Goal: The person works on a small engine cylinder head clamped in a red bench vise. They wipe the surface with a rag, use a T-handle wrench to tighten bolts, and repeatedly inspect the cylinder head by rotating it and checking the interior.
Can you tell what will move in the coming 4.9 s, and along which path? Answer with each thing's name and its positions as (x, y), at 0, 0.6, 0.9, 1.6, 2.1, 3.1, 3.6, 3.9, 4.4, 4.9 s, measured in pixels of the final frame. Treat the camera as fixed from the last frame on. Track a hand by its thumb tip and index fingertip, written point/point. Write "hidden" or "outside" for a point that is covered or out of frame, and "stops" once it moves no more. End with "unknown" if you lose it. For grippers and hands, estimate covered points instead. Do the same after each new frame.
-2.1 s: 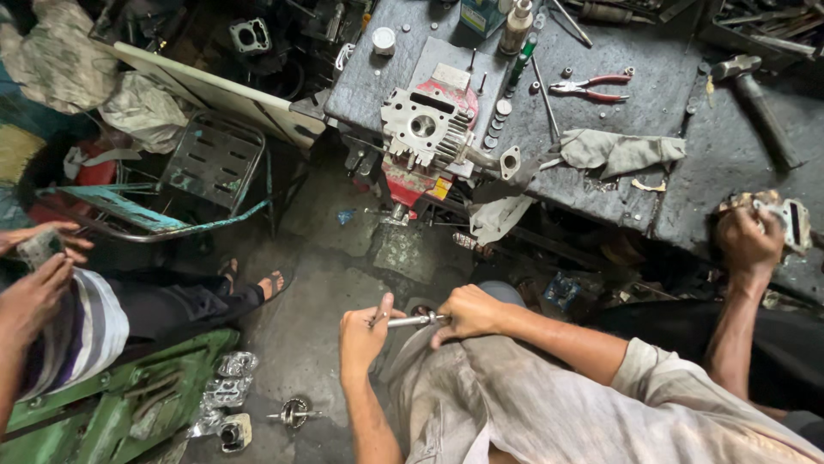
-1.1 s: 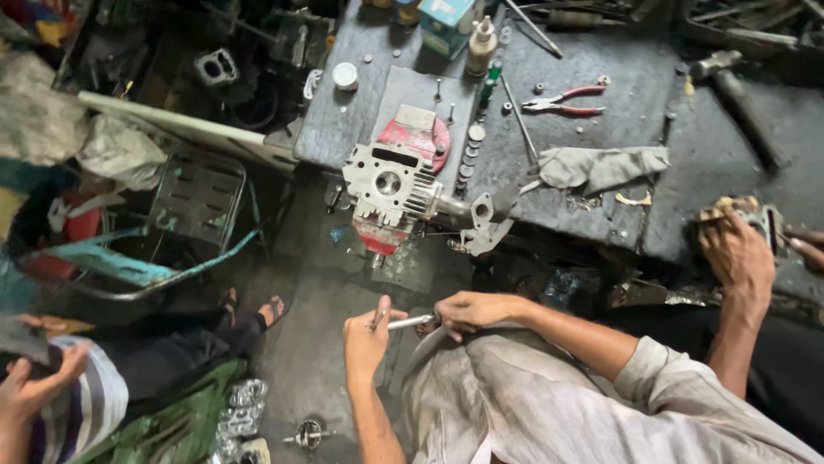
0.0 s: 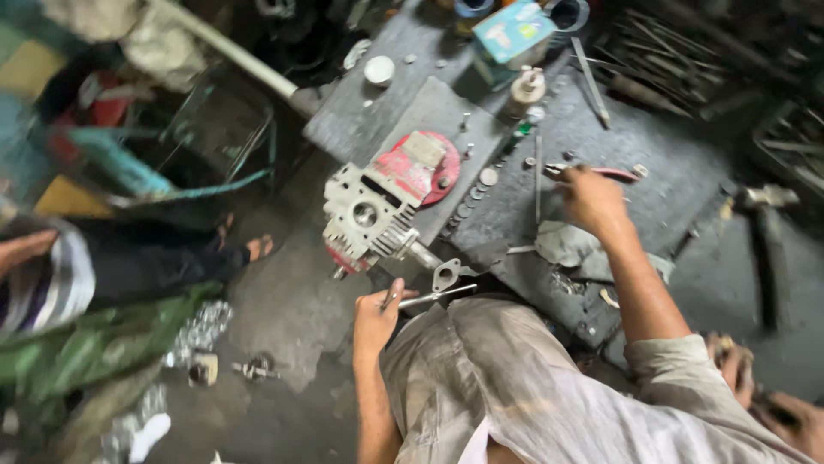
metal T-handle wrench: (420, 299) (366, 333) (345, 310) (296, 312) (301, 307) (295, 318) (289, 318) (224, 288) (305, 262) (431, 184)
small round metal cutter bit: (569, 156) (521, 171) (405, 235) (317, 299) (335, 281) hidden hidden hidden hidden hidden
left hand: (403, 283)/(410, 290) (372, 338)/(366, 322) (353, 315)/(338, 296) (303, 316)/(301, 300) (293, 323)/(284, 305) (288, 330)/(279, 313) (285, 331)/(281, 313) (229, 318)/(237, 282) (332, 276)/(281, 242) (162, 330)/(194, 237)
right hand: (568, 195)/(563, 182) (526, 180)/(522, 161) (417, 244)/(406, 225) (345, 294)/(331, 286) (341, 252)/(374, 283) (332, 266)/(356, 302) (320, 272)/(324, 287) (297, 299)/(284, 269) (341, 297)/(301, 225) (437, 216)/(412, 166)

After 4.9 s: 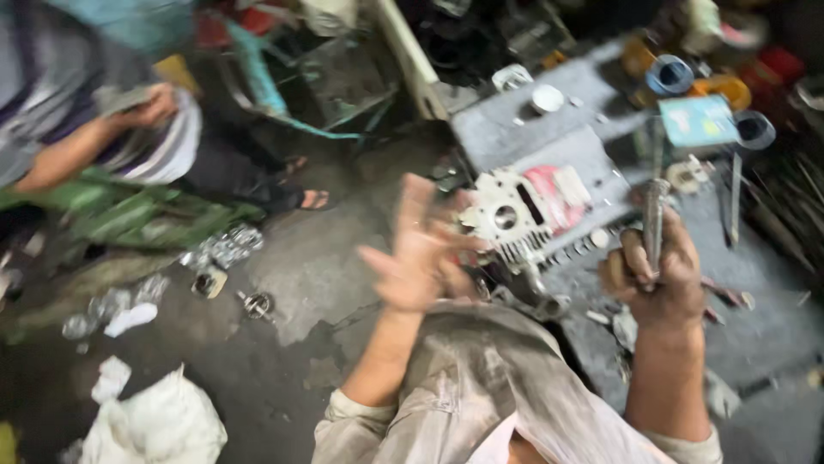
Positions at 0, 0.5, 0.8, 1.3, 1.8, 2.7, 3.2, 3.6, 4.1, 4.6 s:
metal T-handle wrench: (654, 229) (567, 265) (539, 255) (532, 238) (541, 236) (516, 250) (555, 272) (515, 224) (504, 254) (548, 257)
left hand: (352, 248)/(415, 177) (482, 174)/(488, 152) (490, 187)/(499, 166) (495, 195)/(504, 170) (491, 183)/(500, 158) (488, 251)/(483, 215) (649, 276)/(629, 271) (520, 257)/(503, 254) (473, 268)/(466, 225) (641, 241)/(619, 239)
right hand: (655, 261)/(631, 204) (561, 269)/(553, 237) (547, 260)/(536, 218) (544, 251)/(510, 218) (552, 221)/(535, 220) (556, 264)/(559, 244) (556, 258)/(522, 263) (593, 246)/(598, 192) (537, 269)/(537, 237) (557, 251)/(526, 255)

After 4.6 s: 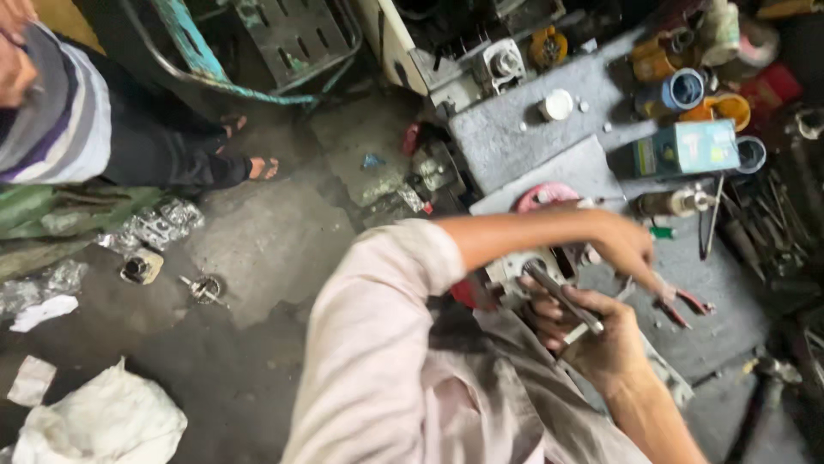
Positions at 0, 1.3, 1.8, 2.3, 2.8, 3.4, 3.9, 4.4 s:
metal T-handle wrench: (566, 303) (581, 320) (541, 298) (529, 330) (567, 313) (532, 288) (552, 317) (536, 302)
left hand: (666, 297)/(633, 277) (686, 292)/(651, 318) (540, 338)/(521, 326) (494, 366)/(485, 351) (697, 269)/(649, 257) (485, 351)/(470, 356) (566, 290)/(571, 262) (584, 257)/(575, 248)
right hand: (583, 308)/(546, 303) (580, 308)/(547, 303) (640, 330)/(647, 270) (563, 328)/(524, 275) (573, 313)/(547, 287) (557, 321)/(524, 276) (559, 336)/(518, 319) (648, 325)/(635, 288)

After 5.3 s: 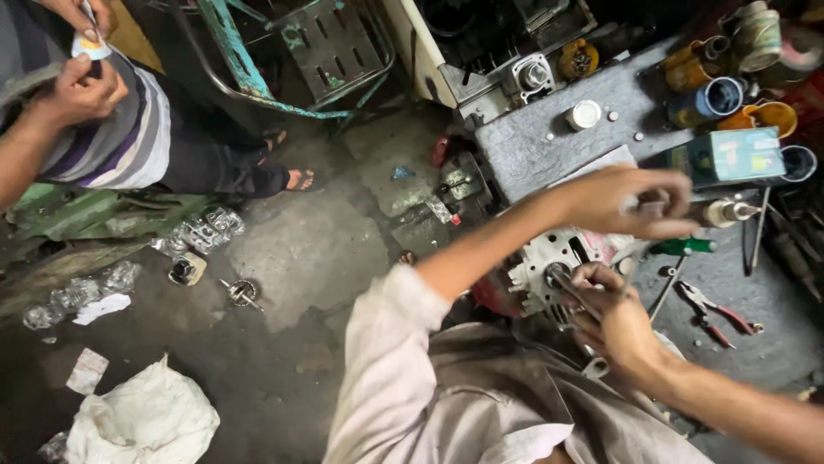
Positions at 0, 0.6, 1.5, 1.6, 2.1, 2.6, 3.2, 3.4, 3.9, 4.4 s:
metal T-handle wrench: (579, 299) (731, 408) (787, 325) stops
grey cloth rag: (669, 351) (669, 351) (672, 345) (674, 349) (690, 375) (575, 300) (557, 325) (699, 370) (748, 345) (748, 345)
small engine valve: hidden (623, 205) (623, 205) (623, 205) (623, 205) (623, 205) (623, 205) (623, 205) (629, 203) (643, 220)
left hand: (669, 237)/(658, 226) (618, 139)/(618, 132) (562, 174)/(570, 174) (562, 176)/(569, 173) (560, 176)/(569, 177) (551, 166)/(560, 171) (551, 170)/(556, 165) (550, 168)/(554, 162) (547, 175)/(556, 162) (515, 198)/(504, 176)
right hand: (585, 291)/(582, 286) (805, 459)/(752, 431) (669, 381)/(686, 366) (676, 387)/(680, 380) (706, 374)/(720, 339) (587, 290)/(576, 269) (589, 347)/(574, 333) (712, 381)/(712, 369) (641, 210)/(650, 200) (653, 236)/(689, 219)

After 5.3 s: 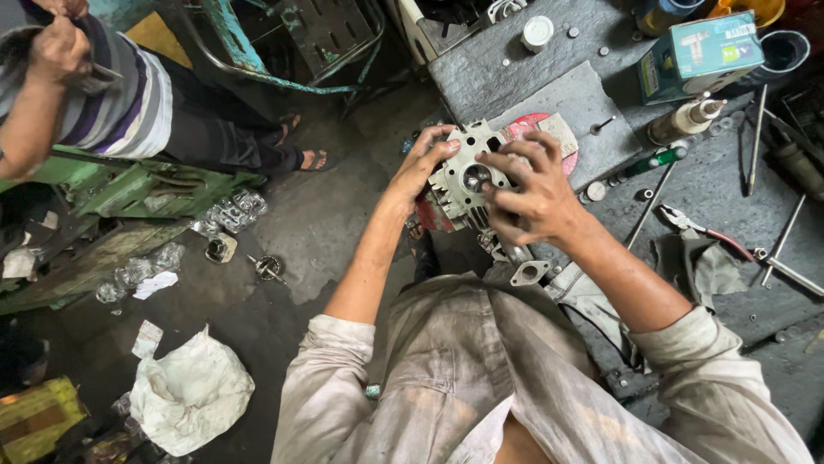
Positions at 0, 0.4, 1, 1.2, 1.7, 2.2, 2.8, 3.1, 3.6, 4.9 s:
left hand: (453, 145)/(456, 132) (452, 144)/(458, 130) (452, 142)/(458, 132) (451, 144)/(459, 133) (453, 145)/(456, 131) (451, 144)/(451, 120) (450, 142)/(457, 124) (444, 138)/(450, 121) stops
right hand: (494, 209)/(498, 198) (487, 217)/(489, 197) (490, 216)/(490, 193) (486, 208)/(484, 181) (503, 218)/(485, 197) (488, 222)/(470, 162) (501, 201)/(492, 158) (498, 208)/(493, 152) (551, 184)/(581, 142) (487, 198)/(475, 147)

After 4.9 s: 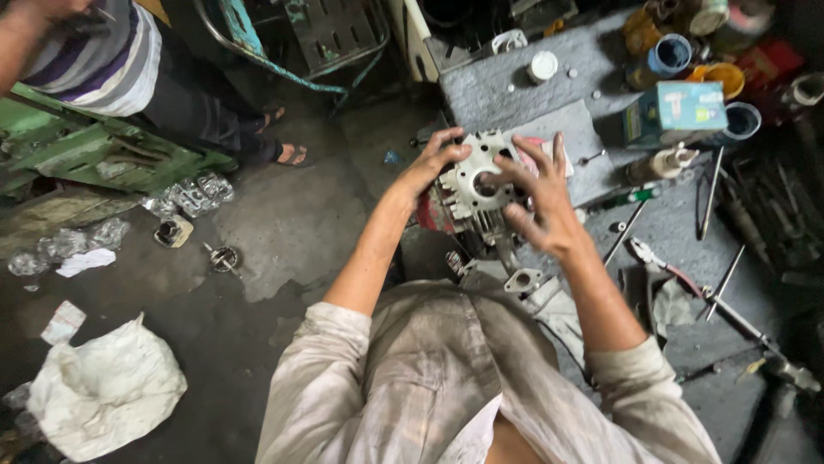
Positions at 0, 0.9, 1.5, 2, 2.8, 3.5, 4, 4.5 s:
right hand: (505, 208)/(498, 160) (519, 201)/(512, 165) (509, 205)/(484, 179) (615, 209)/(594, 165) (504, 210)/(481, 153) (515, 183)/(519, 129) (516, 189)/(517, 120) (559, 191)/(553, 148)

